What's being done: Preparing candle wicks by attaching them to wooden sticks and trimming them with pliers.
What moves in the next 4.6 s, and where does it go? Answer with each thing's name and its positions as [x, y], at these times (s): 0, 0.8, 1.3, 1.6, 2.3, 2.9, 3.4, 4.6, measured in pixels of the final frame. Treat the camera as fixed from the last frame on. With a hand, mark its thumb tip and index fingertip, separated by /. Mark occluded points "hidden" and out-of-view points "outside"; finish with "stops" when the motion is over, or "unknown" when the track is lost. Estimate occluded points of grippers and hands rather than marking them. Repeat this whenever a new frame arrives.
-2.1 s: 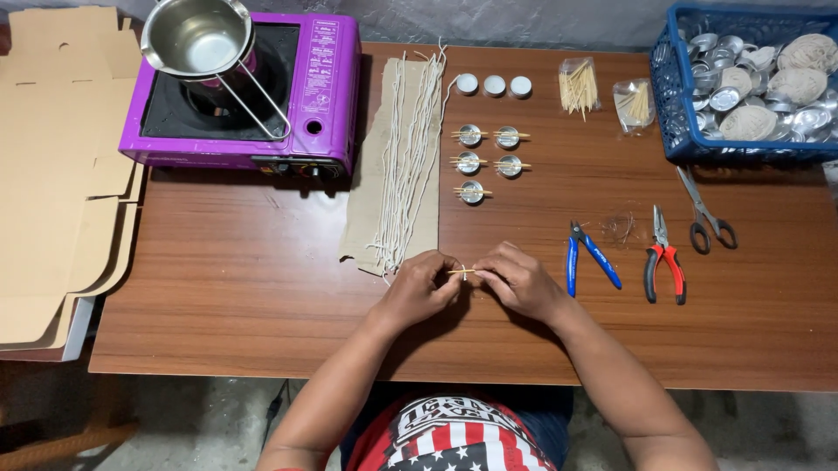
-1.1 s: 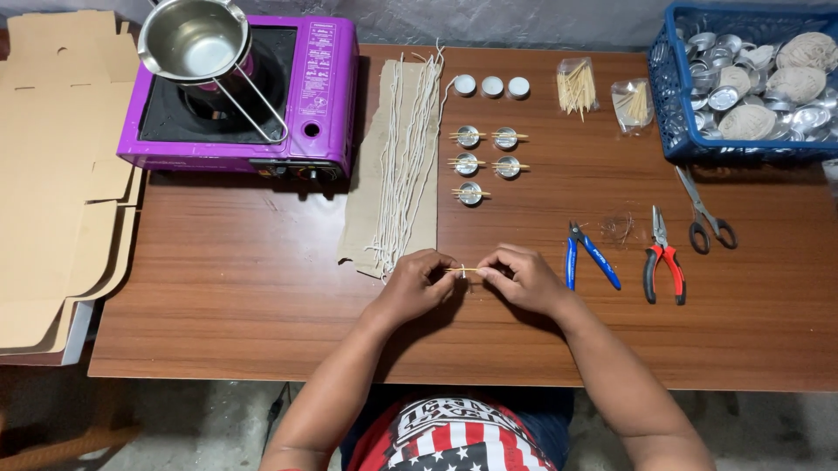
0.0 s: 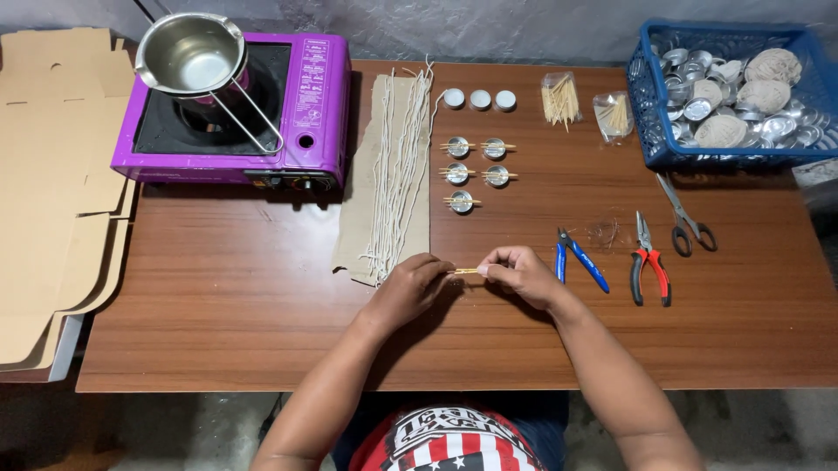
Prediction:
wooden stick pair with short wick: [465, 271] [455, 264] [455, 259] [457, 256] [452, 257] [451, 261] [452, 261] [458, 262]
aluminium tealight cup: hidden hidden hidden hidden [657, 126] [507, 205] stops
left hand: [451, 276]/[453, 269] [443, 270]/[442, 264] [445, 268]/[444, 256] [446, 265]/[445, 254] [441, 266]/[439, 256] [440, 268]/[439, 262] stops
right hand: [481, 270]/[479, 270] [542, 236]/[538, 227] [695, 114]/[682, 117] [674, 118]/[665, 122] [673, 122]/[664, 125] [515, 199]/[513, 194] [497, 217]/[508, 193] [470, 263]/[470, 260]

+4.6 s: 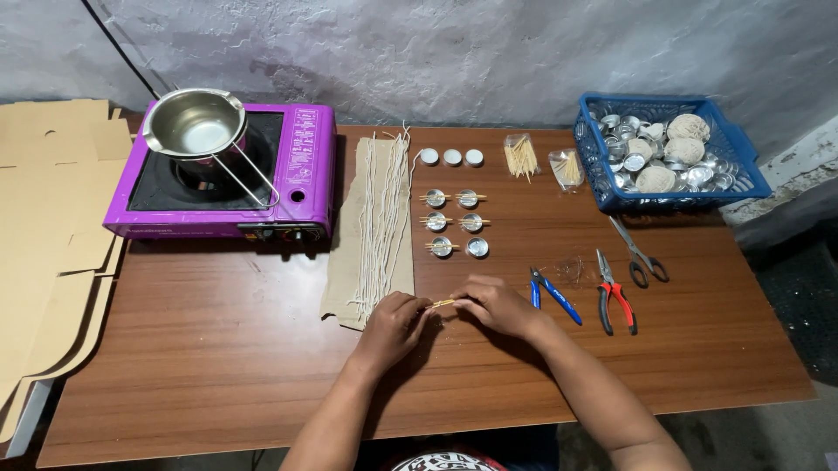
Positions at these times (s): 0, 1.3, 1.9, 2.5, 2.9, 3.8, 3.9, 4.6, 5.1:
wooden stick pair with short wick: [443, 304] [480, 246] stops
long white wick string: hidden hidden hidden hidden hidden hidden hidden [382, 298] [375, 315]
left hand: [430, 311]/[430, 304] [425, 306]/[426, 297] [379, 283]/[377, 275] [351, 307]/[361, 291] [350, 307]/[351, 296] [346, 294]/[345, 288] [347, 293]/[348, 284] [379, 309]/[381, 294] [385, 330]/[384, 327]
right hand: [454, 304]/[453, 300] [476, 260]/[483, 233] [488, 262]/[494, 235] [535, 273]/[534, 269] [577, 268]/[576, 266] [609, 299]/[608, 288] [619, 299]/[618, 290] [641, 272]/[656, 255] [647, 280]/[663, 263]

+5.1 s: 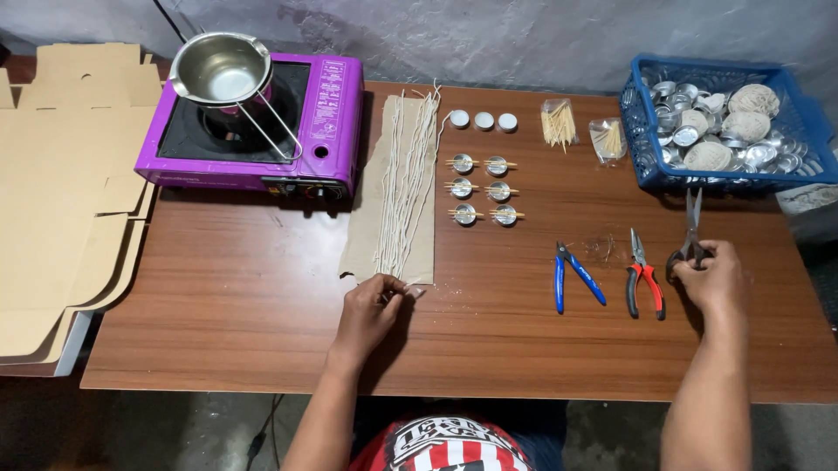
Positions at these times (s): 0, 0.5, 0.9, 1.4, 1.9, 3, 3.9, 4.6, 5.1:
black-handled scissors: [691, 235] [460, 326] [441, 319] [440, 318] [440, 322] [647, 249] [673, 248] [667, 251] [667, 251]
left hand: [399, 294]/[398, 291] [410, 299]/[404, 299] [416, 302]/[408, 302] [413, 303]/[410, 304] [416, 304]/[412, 306] [370, 297]/[375, 294] [403, 250]/[407, 244] [391, 248]/[394, 234] [387, 244]/[387, 231]
right hand: [680, 265]/[701, 249] [475, 350]/[461, 346] [446, 341]/[435, 332] [443, 341]/[432, 332] [442, 345]/[435, 341] [638, 287]/[647, 263] [680, 271]/[686, 254] [572, 171]/[573, 167] [544, 144]/[557, 143]

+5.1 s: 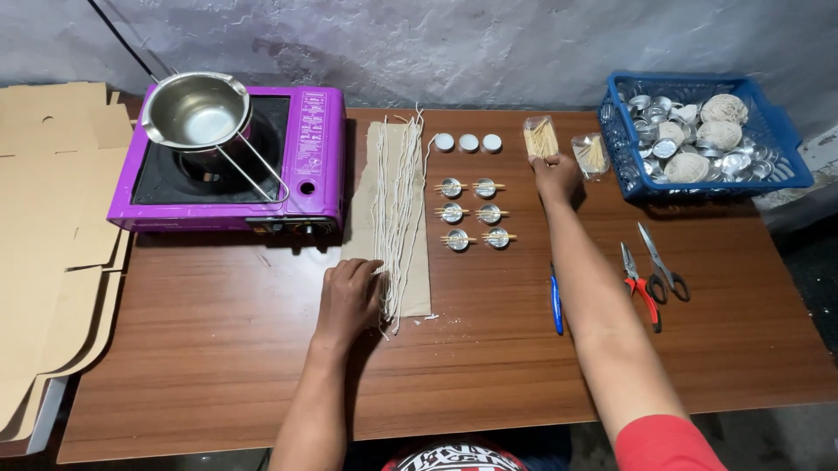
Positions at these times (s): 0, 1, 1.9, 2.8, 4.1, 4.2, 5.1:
pair of wooden sticks: hidden [549, 166] [557, 176] [455, 295] [454, 302] stops
left hand: [382, 278]/[381, 265] [383, 277]/[382, 266] [386, 275]/[385, 264] [440, 298]/[444, 293] [445, 308]/[447, 301] stops
right hand: [530, 164]/[543, 162] [563, 174]/[560, 179] [570, 186]/[565, 184] [470, 291]/[464, 293] [464, 301]/[462, 293] stops

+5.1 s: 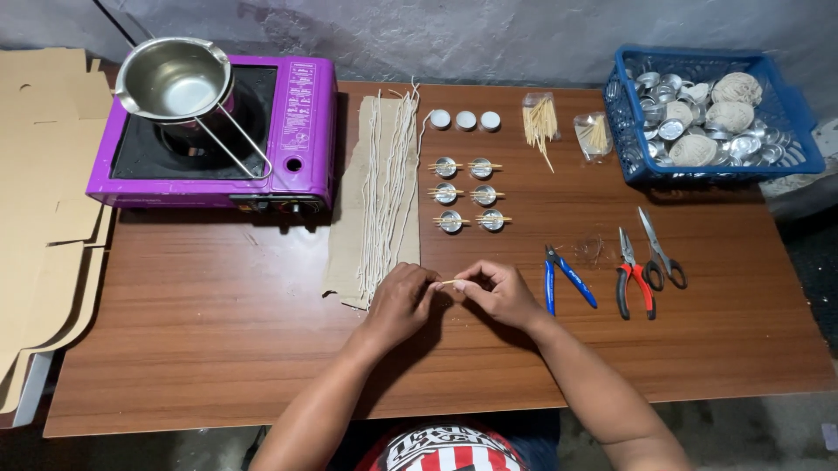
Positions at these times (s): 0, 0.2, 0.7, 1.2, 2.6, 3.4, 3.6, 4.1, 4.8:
thin wire piece: hidden hidden hidden hidden [594, 250] [587, 240] [581, 230] [537, 267] [451, 305]
right hand: [460, 285]/[456, 276] [510, 248]/[507, 244] [591, 221]/[601, 234] [592, 232]/[590, 222] [609, 242]/[611, 224] [587, 224]/[590, 222] [582, 220]/[584, 217] [535, 257]/[534, 252] [454, 300]/[456, 300]

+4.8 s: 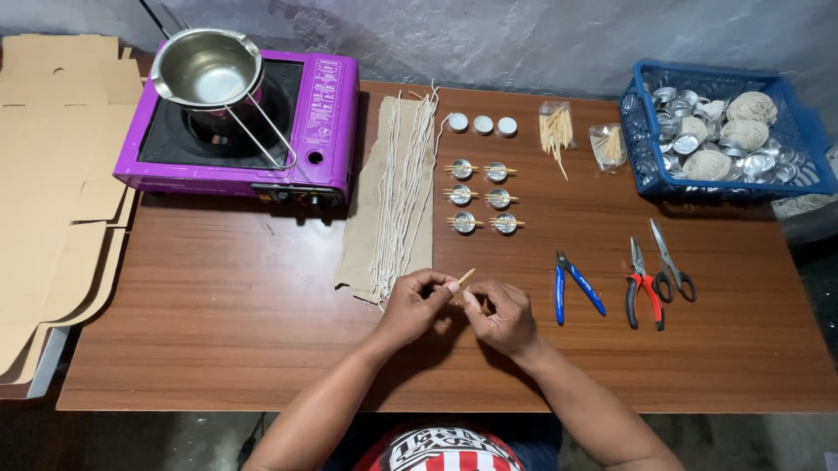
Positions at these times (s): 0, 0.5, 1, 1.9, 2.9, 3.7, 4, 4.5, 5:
pair of wooden sticks: [462, 279] [465, 282] [467, 287] [466, 287] [469, 308] [460, 298] [459, 294] [459, 290] [461, 302]
thin wire piece: [462, 300] [472, 297] [480, 312] [461, 301] [468, 308] [460, 301] [459, 298] [458, 299] [464, 308]
left hand: [458, 288]/[458, 286] [459, 291]/[461, 286] [461, 292]/[464, 288] [461, 290]/[460, 288] [459, 319]/[460, 320] [454, 298]/[453, 300] [450, 296]/[457, 298] [454, 296]/[459, 296] [458, 309]/[461, 308]
right hand: [466, 296]/[468, 295] [477, 292]/[473, 289] [479, 283]/[479, 277] [464, 300]/[461, 293] [472, 304]/[466, 304] [466, 298]/[460, 294] [467, 299]/[459, 297] [464, 299]/[457, 297] [469, 305]/[463, 302]

